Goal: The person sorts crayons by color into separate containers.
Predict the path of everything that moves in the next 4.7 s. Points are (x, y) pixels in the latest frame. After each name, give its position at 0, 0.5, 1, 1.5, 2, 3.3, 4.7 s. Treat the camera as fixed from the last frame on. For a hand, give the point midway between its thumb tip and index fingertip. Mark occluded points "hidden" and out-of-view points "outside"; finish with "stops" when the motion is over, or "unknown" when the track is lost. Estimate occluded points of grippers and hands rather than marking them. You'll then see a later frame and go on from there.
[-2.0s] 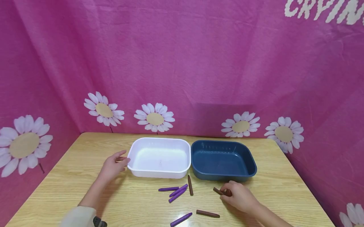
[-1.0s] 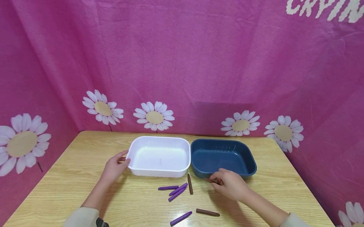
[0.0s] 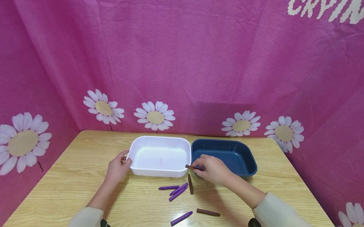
brown crayon: (194, 168) (181, 164) (172, 162) (167, 164) (167, 168) hidden hidden
right hand: (195, 168) (182, 164) (174, 161) (169, 163) (170, 165) (176, 158) (203, 191)

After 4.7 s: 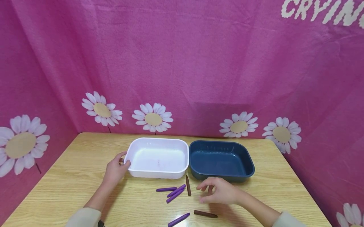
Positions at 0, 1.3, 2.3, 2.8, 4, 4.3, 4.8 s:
brown crayon: (205, 214) (204, 214) (203, 209) (201, 202) (192, 176) (189, 172) (183, 167)
right hand: (200, 193) (204, 209) (204, 206) (202, 200) (194, 175) (191, 171) (186, 167)

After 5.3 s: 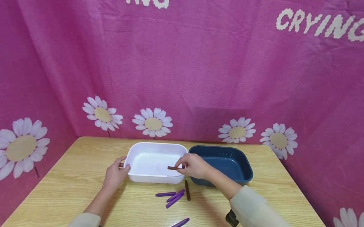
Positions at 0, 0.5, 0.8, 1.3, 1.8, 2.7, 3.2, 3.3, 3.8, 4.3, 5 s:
brown crayon: (176, 169) (172, 167) (171, 166) (167, 167) (162, 170) (161, 171) (160, 174) stops
right hand: (179, 168) (175, 166) (173, 165) (170, 166) (166, 169) (165, 170) (165, 166) (165, 165) (167, 163) (170, 165) (181, 175)

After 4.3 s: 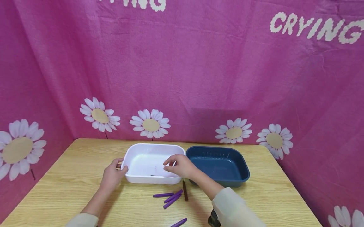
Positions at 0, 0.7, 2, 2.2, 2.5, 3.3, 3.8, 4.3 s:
brown crayon: (185, 191) (185, 191) (185, 191) (185, 190) (185, 189) (187, 189) (186, 184) (184, 177)
right hand: (167, 165) (179, 176) (188, 188) (188, 186) (187, 187) (191, 188) (190, 183) (187, 176)

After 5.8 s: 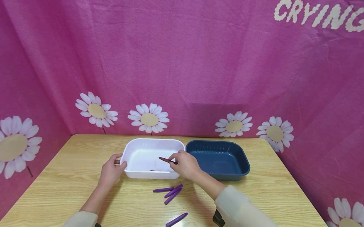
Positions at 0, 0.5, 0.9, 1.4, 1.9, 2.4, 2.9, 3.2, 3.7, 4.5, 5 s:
brown crayon: (168, 161) (163, 161) (162, 162) (160, 166) stops
right hand: (173, 161) (169, 161) (168, 162) (165, 164) (165, 165) (166, 164) (166, 162) (166, 161) (171, 158) (182, 157) (188, 155)

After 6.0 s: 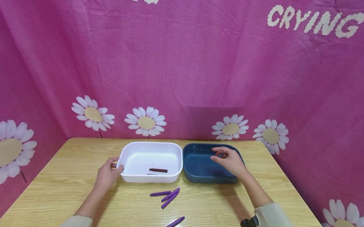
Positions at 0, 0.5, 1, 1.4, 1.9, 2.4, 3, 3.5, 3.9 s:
left hand: (126, 160) (126, 160) (126, 161) (126, 160) (126, 160) (124, 159) (137, 165) (159, 181) (174, 202)
right hand: (212, 152) (227, 149) (240, 152) (240, 157) (239, 160) stops

